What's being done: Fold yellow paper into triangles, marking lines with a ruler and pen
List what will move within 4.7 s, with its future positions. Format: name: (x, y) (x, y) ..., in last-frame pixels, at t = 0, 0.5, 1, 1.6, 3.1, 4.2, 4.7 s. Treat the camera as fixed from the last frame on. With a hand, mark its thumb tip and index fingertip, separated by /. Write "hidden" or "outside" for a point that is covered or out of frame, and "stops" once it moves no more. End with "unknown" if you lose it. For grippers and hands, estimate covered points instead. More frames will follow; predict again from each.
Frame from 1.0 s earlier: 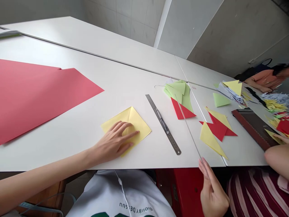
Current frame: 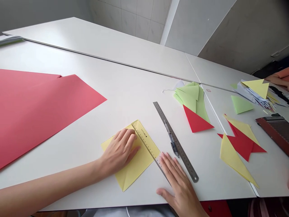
folded yellow paper square: (130, 154) (131, 154) (134, 156) (139, 153) (137, 147) (140, 144) (140, 144)
clear plastic ruler: (156, 158) (171, 164) (260, 172) (158, 178) (162, 157) (162, 154) (161, 154)
left hand: (138, 145)/(137, 143) (137, 143)/(137, 143) (154, 190)/(158, 182) (135, 147)/(151, 148) (142, 145)/(149, 131) (146, 146)/(156, 134) (147, 146)/(157, 134)
right hand: (158, 188)/(161, 160) (194, 200)/(182, 179) (214, 216)/(192, 176) (177, 211)/(170, 185) (171, 180)/(170, 160) (171, 183)/(171, 161) (172, 184)/(171, 162)

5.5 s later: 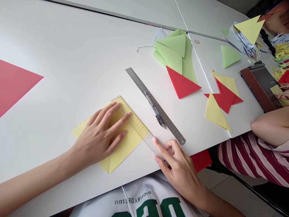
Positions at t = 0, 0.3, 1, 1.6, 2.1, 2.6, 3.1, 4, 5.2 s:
folded yellow paper square: (111, 134) (112, 135) (115, 139) (110, 145) (110, 146) (109, 146) (108, 145) (107, 145) (110, 146)
clear plastic ruler: (144, 135) (145, 137) (148, 138) (146, 143) (142, 145) (141, 147) (142, 143) stops
left hand: (124, 132)/(133, 115) (124, 132)/(131, 115) (122, 132)/(126, 113) (121, 140)/(99, 141) (112, 131)/(108, 129) (120, 150)/(118, 130) (126, 146)/(119, 116) (126, 146)/(119, 116) (128, 149)/(120, 117)
right hand: (158, 157)/(154, 139) (158, 158)/(154, 140) (162, 159)/(158, 143) (162, 172)/(159, 155) (154, 167)/(149, 150) (155, 168)/(150, 151) (156, 164)/(152, 147) (154, 165)/(151, 147) (157, 166)/(152, 150)

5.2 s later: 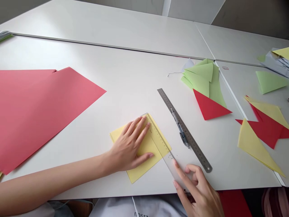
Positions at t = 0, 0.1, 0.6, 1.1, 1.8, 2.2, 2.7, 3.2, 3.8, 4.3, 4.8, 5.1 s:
folded yellow paper square: (140, 147) (140, 147) (140, 144) (142, 141) (142, 140) (142, 140) (142, 140) (142, 140) (142, 140) (142, 140) (139, 146) (139, 147)
clear plastic ruler: (165, 154) (165, 154) (166, 152) (167, 150) (168, 148) (168, 148) (169, 149) (169, 149) (169, 148) (169, 148) (168, 152) (167, 153)
left hand: (153, 155)/(152, 125) (153, 154)/(152, 124) (152, 151)/(152, 123) (155, 150)/(154, 122) (155, 149)/(155, 122) (155, 149)/(155, 122) (154, 149)/(155, 122) (154, 149)/(156, 122) (155, 150)/(155, 122) (154, 149)/(155, 122) (152, 152)/(152, 123) (151, 153)/(152, 124)
right hand: (178, 182)/(174, 164) (178, 181)/(174, 162) (178, 179)/(174, 159) (181, 178)/(176, 157) (184, 176)/(178, 156) (184, 176)/(178, 156) (184, 177)/(179, 155) (184, 176)/(179, 155) (184, 176)/(179, 156) (184, 176)/(178, 156) (183, 179)/(177, 158) (182, 179)/(175, 158)

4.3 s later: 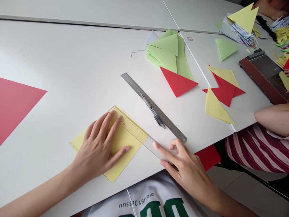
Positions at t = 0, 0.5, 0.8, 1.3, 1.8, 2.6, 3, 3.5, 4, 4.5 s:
folded yellow paper square: (111, 143) (110, 149) (110, 150) (110, 151) (110, 151) (110, 148) (111, 144) (111, 144) (110, 144) (110, 149)
left hand: (129, 146)/(123, 117) (128, 149)/(119, 120) (128, 150)/(118, 121) (127, 150)/(118, 121) (128, 150)/(118, 120) (129, 149)/(121, 119) (130, 147)/(123, 118) (130, 148)/(123, 118) (130, 147)/(122, 117) (128, 150)/(119, 120)

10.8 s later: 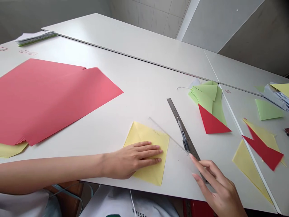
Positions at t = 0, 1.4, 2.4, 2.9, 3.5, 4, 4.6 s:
folded yellow paper square: (146, 152) (146, 155) (146, 152) (147, 153) (145, 154) (146, 158) hidden
clear plastic ruler: (176, 142) (167, 148) (164, 142) (164, 143) (167, 148) (168, 149) (167, 150)
left hand: (142, 162)/(163, 161) (142, 164)/(160, 153) (143, 160)/(161, 151) (145, 159)/(162, 151) (143, 163)/(161, 153) (142, 166)/(160, 153) unknown
right hand: (197, 174)/(191, 156) (187, 166)/(179, 152) (186, 162)/(180, 149) (186, 163)/(180, 149) (187, 166)/(180, 151) stops

